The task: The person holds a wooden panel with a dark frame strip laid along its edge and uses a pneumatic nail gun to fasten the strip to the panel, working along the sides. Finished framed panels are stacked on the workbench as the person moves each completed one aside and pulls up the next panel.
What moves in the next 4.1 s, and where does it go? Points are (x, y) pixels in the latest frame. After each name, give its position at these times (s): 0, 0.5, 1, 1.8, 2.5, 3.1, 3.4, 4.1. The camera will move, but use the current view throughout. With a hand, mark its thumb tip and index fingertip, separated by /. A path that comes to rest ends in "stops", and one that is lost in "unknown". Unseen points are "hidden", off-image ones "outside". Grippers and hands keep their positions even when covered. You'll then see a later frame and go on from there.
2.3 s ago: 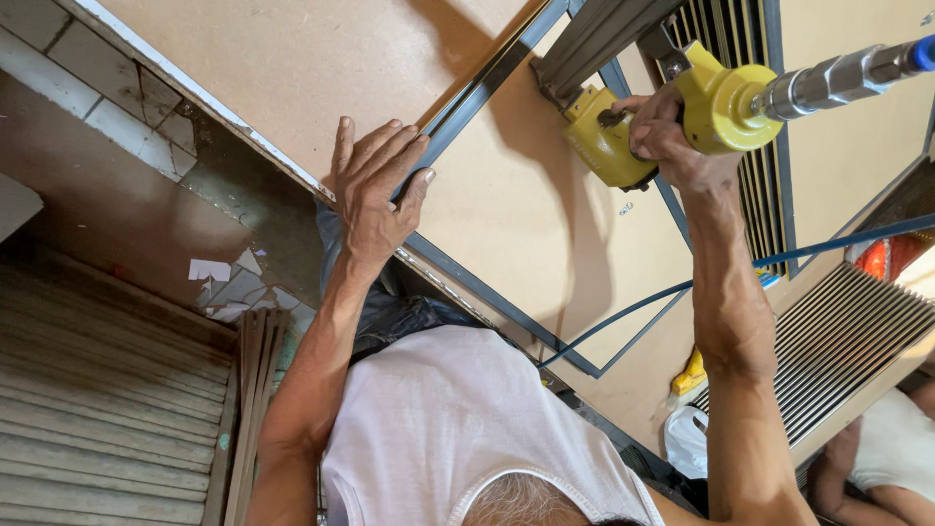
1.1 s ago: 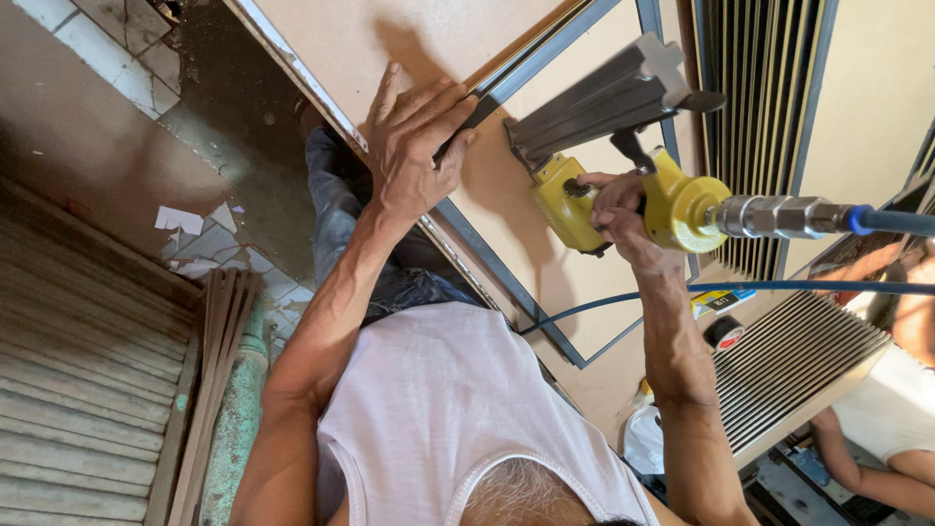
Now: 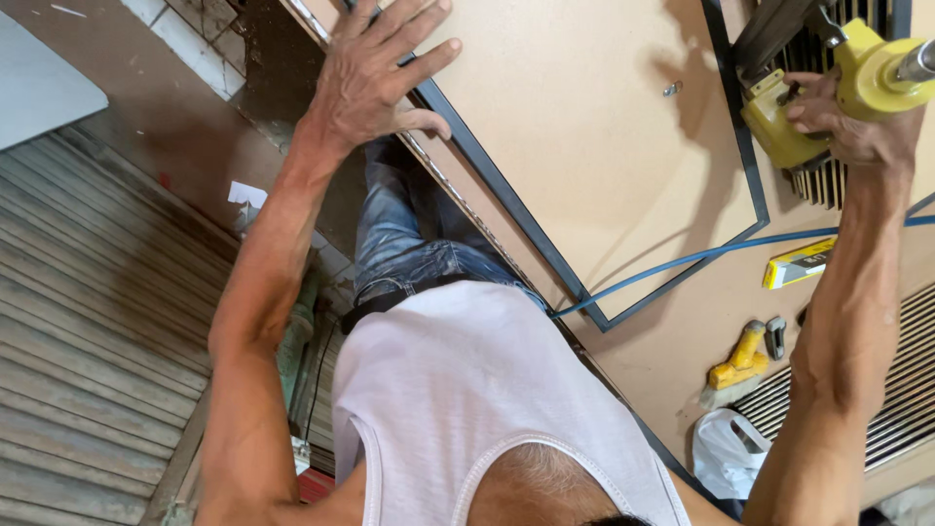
yellow pneumatic nail gun: (818, 88) (759, 147) (561, 156) (651, 290) (679, 349) (690, 345) (724, 356) (670, 389)
dark-framed wooden panel: (584, 124) (572, 97) (551, 47) (606, 146) (649, 235) (649, 239) (587, 201) (560, 79)
left hand: (432, 129)/(444, 41) (440, 151)/(460, 61) (458, 161)/(476, 65) (464, 172)/(471, 101) (531, 261)/(555, 209) (526, 262)/(545, 211) (530, 254)/(539, 203) (442, 74)/outside
right hand: (794, 100)/(813, 80) (737, 178)/(755, 172) (592, 212)/(606, 204) (648, 315)/(660, 309) (684, 386)/(693, 377) (702, 382)/(709, 371) (689, 367)/(704, 371) (671, 408)/(665, 407)

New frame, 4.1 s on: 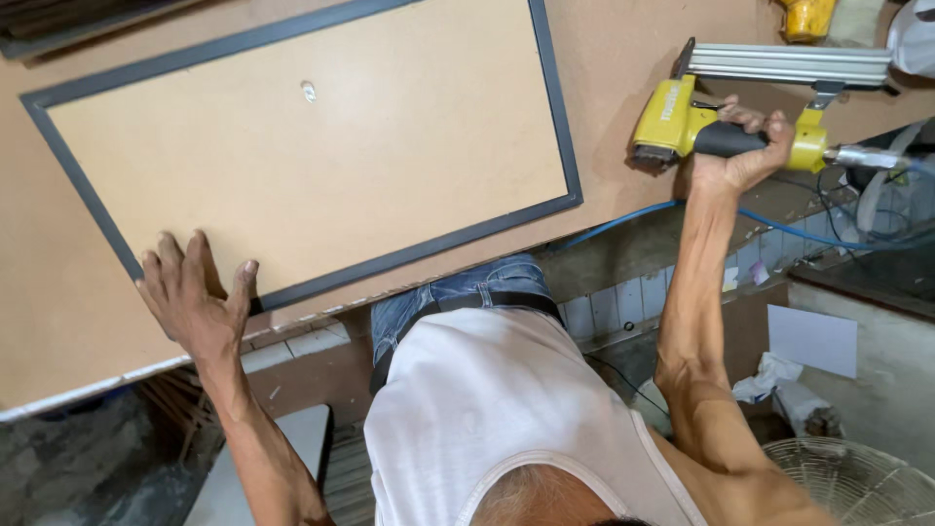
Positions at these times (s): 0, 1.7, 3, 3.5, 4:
yellow pneumatic nail gun: (730, 117) (707, 95) stops
dark-framed wooden panel: (310, 146) (284, 133) outside outside outside
left hand: (255, 265)/(198, 239) (90, 169)/(65, 148) outside outside (310, 53)/(286, 1)
right hand: (781, 113)/(778, 120) (562, 159)/(576, 141) unknown

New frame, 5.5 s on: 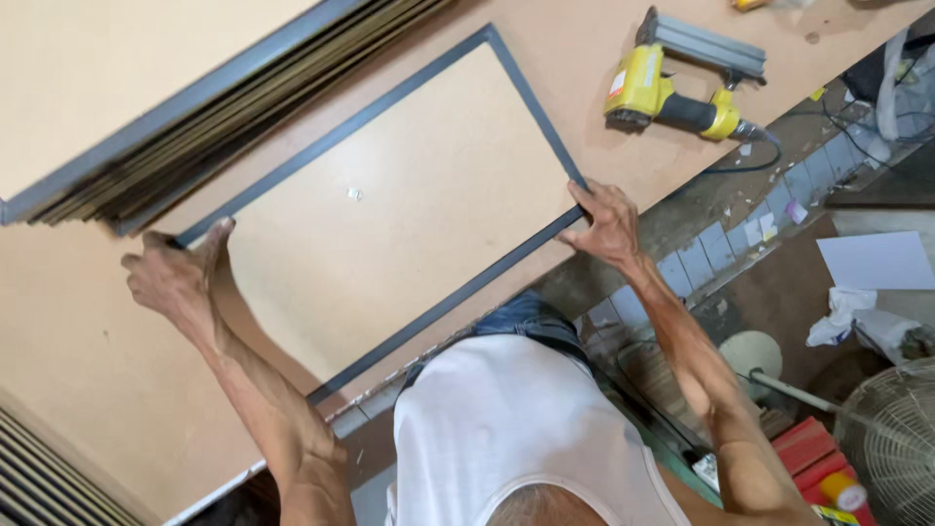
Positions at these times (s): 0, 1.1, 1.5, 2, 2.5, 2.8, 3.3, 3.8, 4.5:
yellow pneumatic nail gun: (679, 91) (689, 110) (649, 192) (527, 181) (515, 181) (508, 175) (467, 95) (475, 100) (564, 142)
dark-framed wooden panel: (383, 212) (369, 229) (373, 231) (373, 231) (373, 231) (373, 231) (373, 231) (373, 231) (388, 216)
left hand: (232, 232)/(174, 245) (448, 116)/(398, 83) (532, 271)/(500, 189) (469, 239)/(462, 182) (462, 239)/(448, 185) (457, 233)/(442, 191) (431, 174)/(415, 135) (428, 176)/(412, 133) (329, 165)/(309, 151)
right hand: (560, 234)/(573, 184) (745, 80)/(734, 91) (663, 191)/(663, 192) (483, 202)/(491, 180) (479, 204)/(488, 181) (468, 203)/(484, 175) (414, 122)/(437, 103) (429, 126)/(448, 93) (543, 173)/(551, 126)

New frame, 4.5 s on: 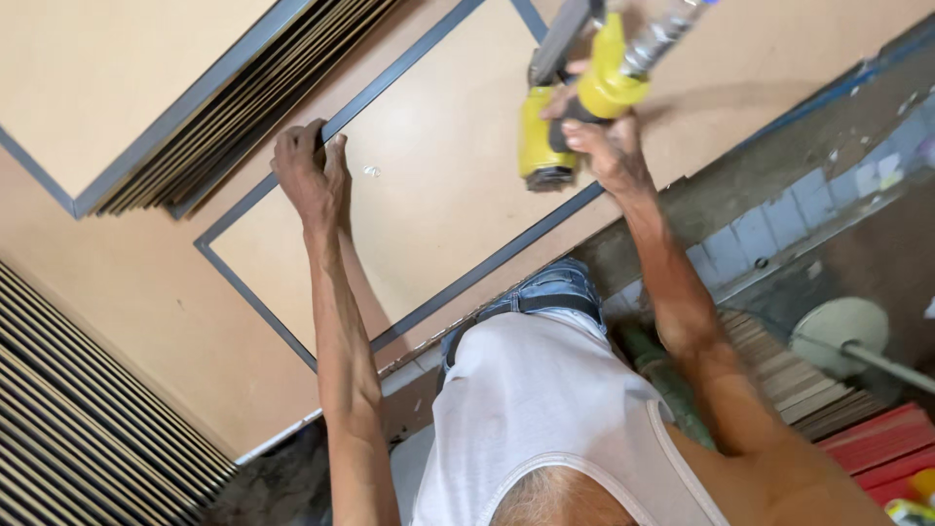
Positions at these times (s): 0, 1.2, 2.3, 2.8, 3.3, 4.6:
yellow pneumatic nail gun: (577, 99) (513, 70) (354, 183) (372, 179) (269, 213) (341, 266)
dark-framed wooden panel: (416, 183) (415, 241) (408, 230) (394, 227) (387, 233) (358, 228)
left hand: (349, 135)/(329, 122) (392, 137)/(373, 132) (325, 183)/(310, 182) (332, 209)/(283, 208) (356, 320)/(320, 319) (330, 326)/(300, 321)
right hand: (567, 132)/(576, 75) (517, 82)/(522, 81) (360, 193)/(364, 183) (396, 192)/(384, 183) (293, 214)/(284, 213) (359, 282)/(359, 273)

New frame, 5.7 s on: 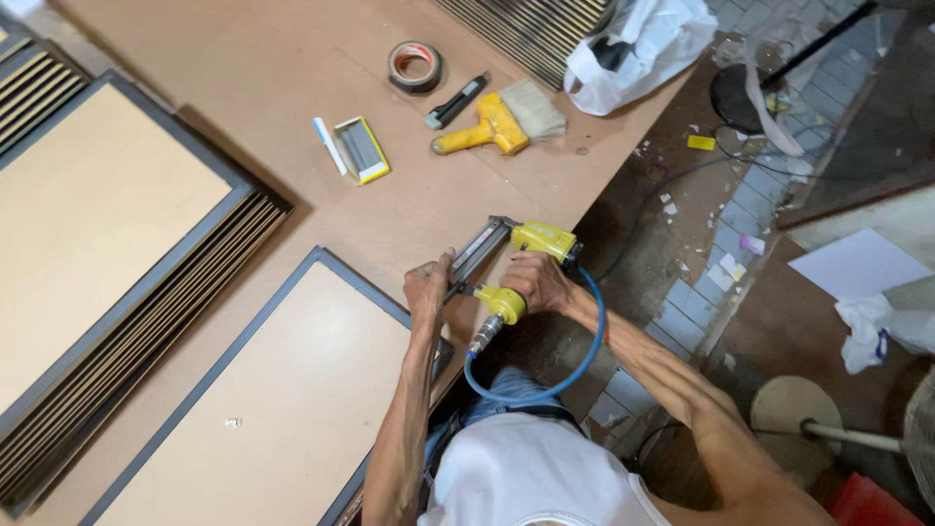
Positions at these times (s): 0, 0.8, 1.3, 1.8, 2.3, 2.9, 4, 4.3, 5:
yellow pneumatic nail gun: (511, 263) (503, 208) (506, 213) (503, 219) (506, 220) (500, 213) (499, 223) (503, 236) (518, 229)
strip of nails: hidden hidden hidden hidden hidden hidden (441, 204) (455, 210) (483, 243)
left hand: (448, 253)/(450, 284) (441, 243)/(450, 247) (441, 261)/(449, 265) (345, 163)/(344, 164) (342, 165)/(330, 166) (341, 163)/(330, 164) (437, 200)/(436, 199) (452, 222)/(447, 220) (477, 248)/(473, 248)
right hand: (503, 304)/(507, 290) (504, 241)/(508, 233) (507, 240)/(510, 235) (507, 243)/(510, 240) (507, 247)/(507, 241) (503, 244)/(511, 239) (502, 255)/(507, 250) (514, 264)/(517, 260) (530, 257)/(541, 254)

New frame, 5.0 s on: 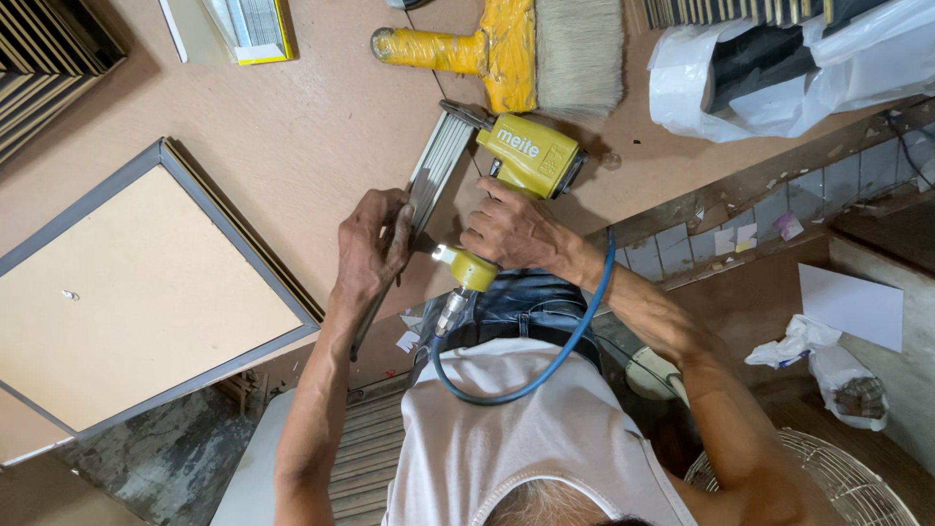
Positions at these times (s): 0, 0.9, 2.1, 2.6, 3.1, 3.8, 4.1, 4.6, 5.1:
yellow pneumatic nail gun: (482, 190) (491, 185) (490, 186) (483, 194) (481, 195) (448, 190) (442, 141) (429, 130) (255, 151)
dark-framed wooden panel: (129, 300) (129, 300) (129, 300) (129, 300) (129, 300) (129, 300) (129, 300) (129, 300) (36, 390)
left hand: (406, 203)/(403, 197) (436, 163)/(436, 144) (443, 165)/(443, 130) (331, 261)/(323, 247) (296, 308)/(310, 307) (236, 241)/(259, 215) (217, 437)/(223, 430) (194, 357)/(159, 367) (95, 360)/(51, 388)
right hand: (473, 240)/(488, 241) (480, 245)/(488, 239) (475, 239)/(487, 236) (468, 243)/(489, 239) (468, 242)/(488, 234) (442, 236)/(462, 217) (463, 186)/(467, 163) (435, 139)/(439, 107) (303, 179)/(299, 173)

